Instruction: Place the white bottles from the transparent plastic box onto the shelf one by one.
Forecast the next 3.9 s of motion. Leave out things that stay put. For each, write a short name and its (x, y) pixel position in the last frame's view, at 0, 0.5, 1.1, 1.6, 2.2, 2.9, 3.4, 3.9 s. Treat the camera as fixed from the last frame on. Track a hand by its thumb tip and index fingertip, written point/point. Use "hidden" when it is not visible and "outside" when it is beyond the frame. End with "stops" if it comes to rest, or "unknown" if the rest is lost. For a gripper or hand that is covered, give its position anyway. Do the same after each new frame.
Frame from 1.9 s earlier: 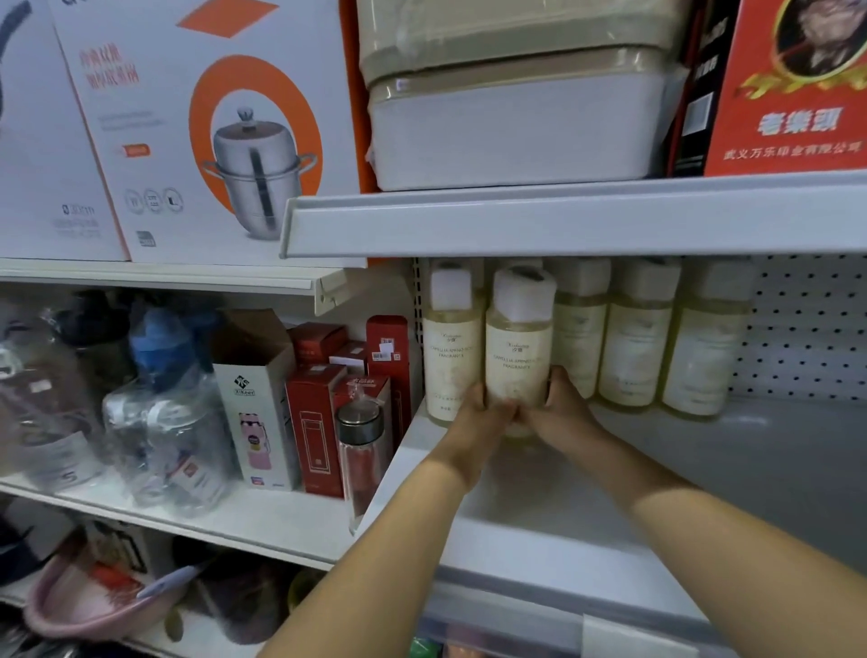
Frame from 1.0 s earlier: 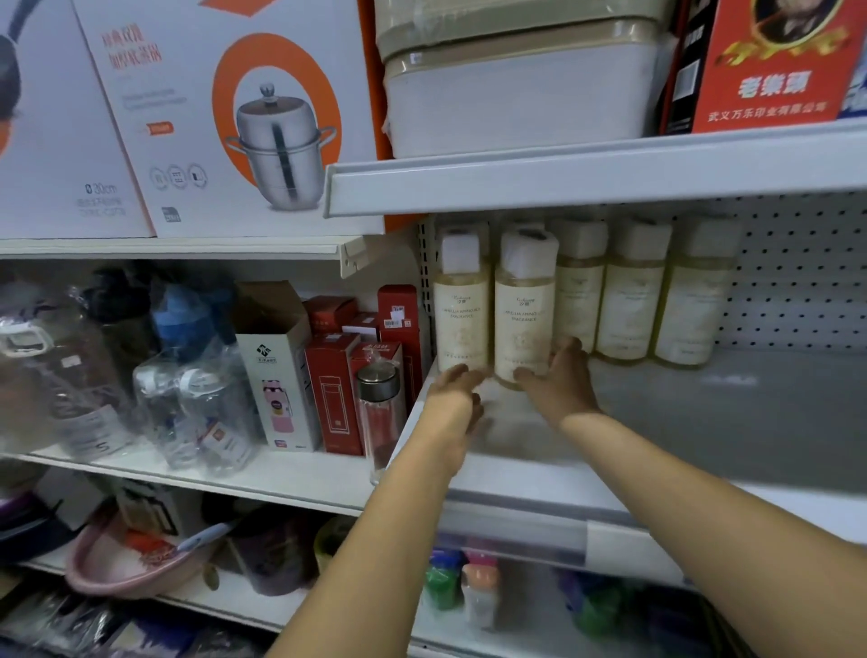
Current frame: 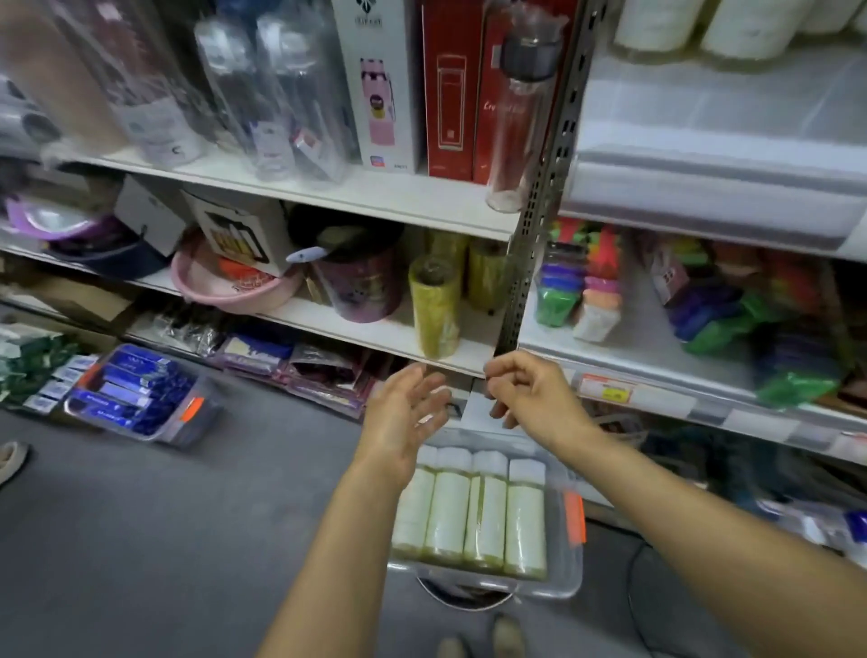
pale yellow bottle with white cap: (413, 505) (413, 505) (409, 483) (411, 486) (416, 481) (437, 444) (553, 384) outside
left hand: (419, 369)/(428, 368) (398, 456)/(405, 457) (403, 452)/(415, 467) (418, 445)/(426, 467) (429, 451)/(423, 451) (400, 326)/(411, 368) (501, 174)/(483, 249) outside
right hand: (495, 383)/(487, 378) (461, 455)/(457, 458) (435, 453)/(431, 447) (443, 451)/(435, 450) (450, 441)/(436, 441) (467, 387)/(441, 421) (576, 291)/(520, 345) (859, 142)/(775, 152)

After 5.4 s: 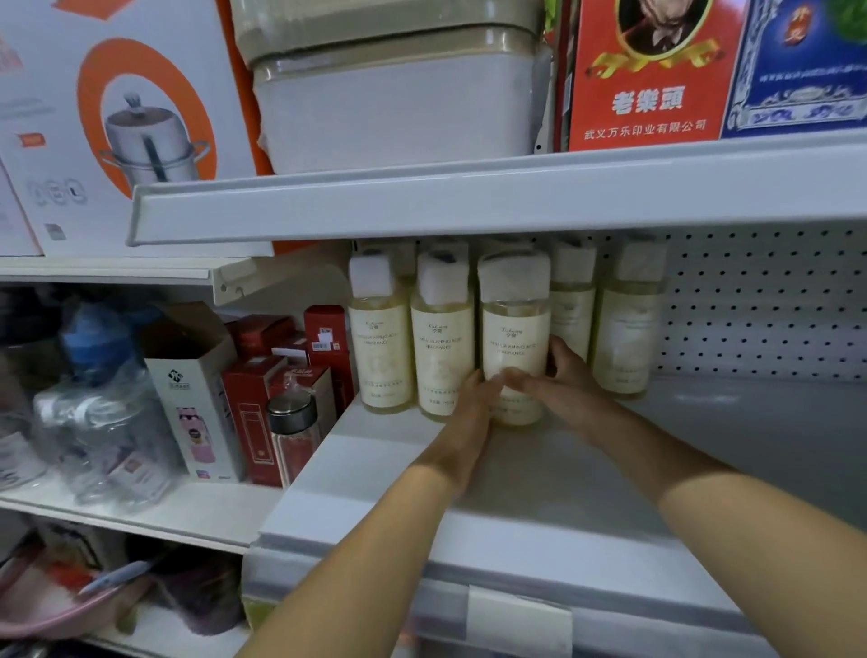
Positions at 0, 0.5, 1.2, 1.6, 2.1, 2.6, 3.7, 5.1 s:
left hand: (504, 376)/(514, 363) (508, 396)/(513, 380) (246, 484)/(279, 473) outside outside outside outside outside
right hand: (500, 370)/(523, 332) (498, 373)/(525, 342) (332, 463)/(323, 474) outside outside outside outside outside

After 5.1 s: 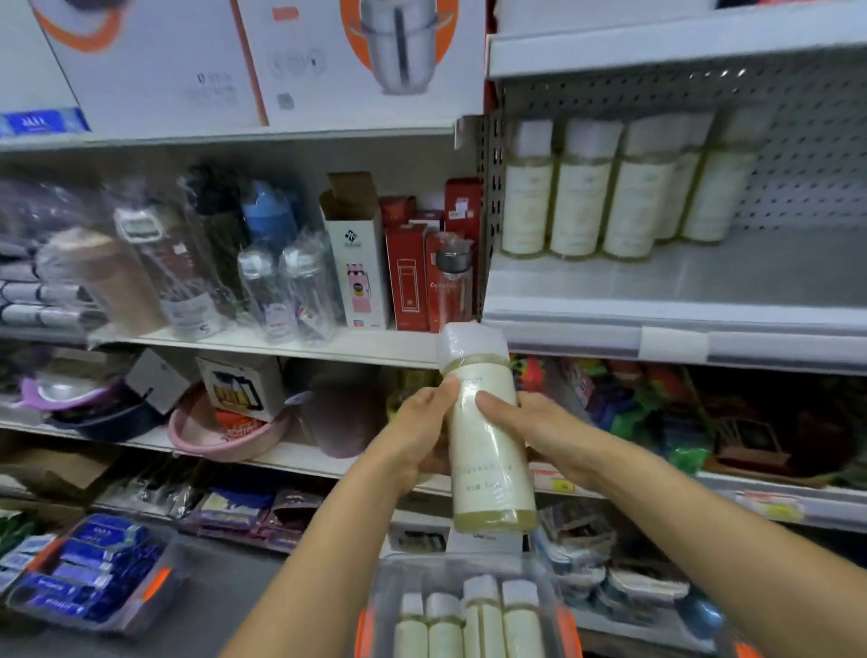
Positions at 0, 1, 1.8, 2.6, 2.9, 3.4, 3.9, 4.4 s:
pale yellow bottle with white cap: (485, 430) (745, 219) (699, 196) (690, 192) (693, 201) stops
left hand: (455, 375)/(472, 398) (757, 174)/(746, 173) (706, 236)/(689, 222) (694, 241)/(689, 231) (643, 242)/(640, 239) (503, 306)/(506, 303) (441, 465)/(450, 466) (446, 583)/(453, 585)
right hand: (469, 395)/(466, 412) (752, 214)/(760, 187) (707, 197)/(719, 176) (693, 232)/(715, 217) (681, 230)/(686, 223) (545, 300)/(536, 293) (487, 472)/(479, 466) (495, 585)/(494, 594)

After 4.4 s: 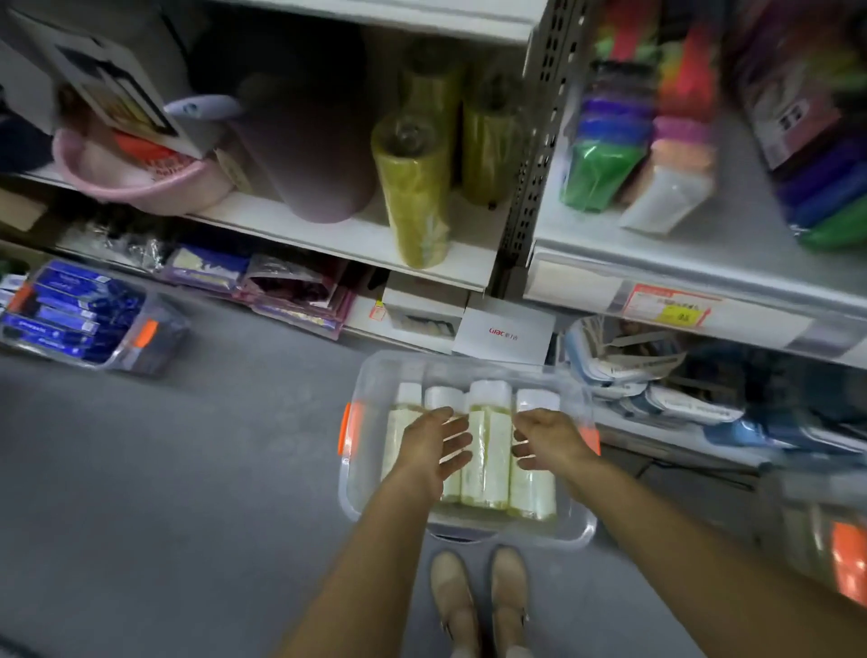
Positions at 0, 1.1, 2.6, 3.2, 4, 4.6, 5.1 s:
pale yellow bottle with white cap: (488, 445) (467, 444) (461, 360) hidden hidden hidden hidden
left hand: (447, 414)/(456, 414) (459, 430)/(448, 428) (400, 263)/(447, 325) unknown
right hand: (513, 418)/(509, 424) (489, 424)/(472, 440) (492, 310)/(463, 336) unknown

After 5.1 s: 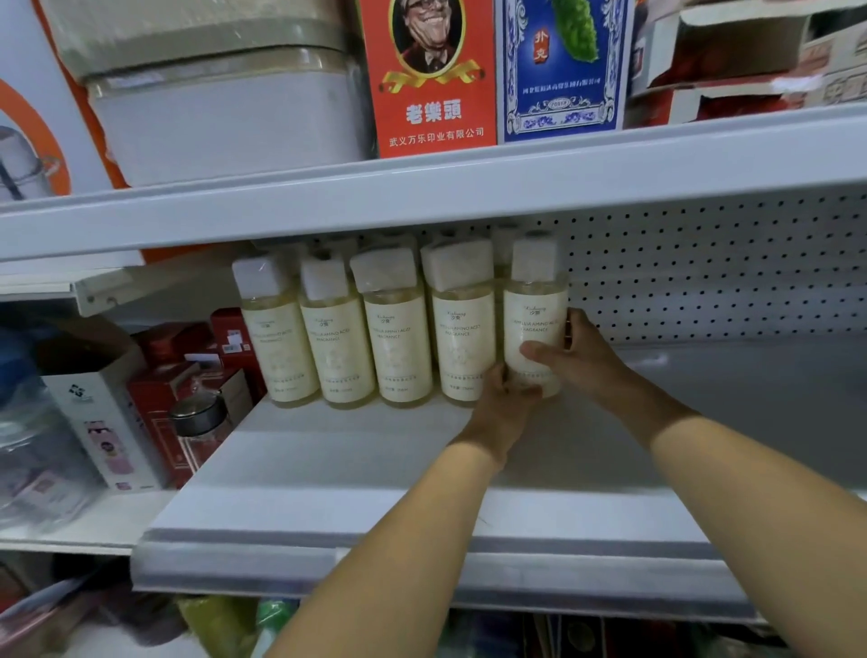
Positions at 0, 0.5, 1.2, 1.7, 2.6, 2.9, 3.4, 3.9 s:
left hand: (538, 387)/(524, 360) (529, 400)/(527, 384) (275, 473)/(292, 464) outside outside outside outside outside
right hand: (519, 349)/(546, 317) (540, 373)/(549, 346) (349, 427)/(335, 418) (97, 655)/outside outside outside outside outside

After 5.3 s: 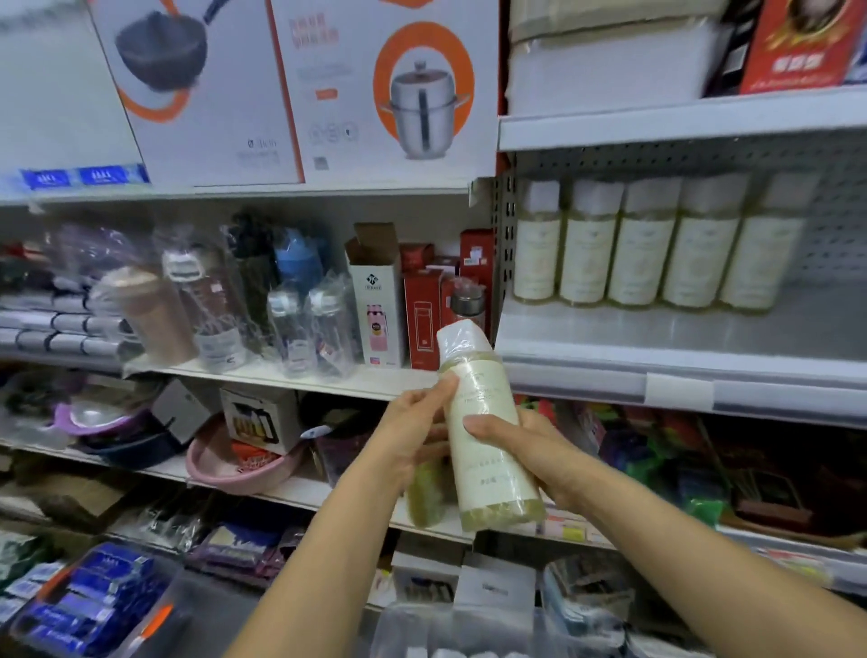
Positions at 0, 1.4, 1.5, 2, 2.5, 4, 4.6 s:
pale yellow bottle with white cap: (485, 427) (540, 253) (539, 253) (539, 252) (543, 245) hidden hidden
left hand: (458, 373)/(454, 392) (524, 259)/(522, 255) (523, 265)/(521, 260) (514, 277)/(518, 277) (466, 326)/(471, 326) outside (434, 642)/(444, 656)
right hand: (459, 427)/(465, 416) (522, 281)/(540, 246) (523, 283)/(537, 249) (522, 284)/(537, 258) (532, 306)/(539, 287) outside outside/(455, 657)

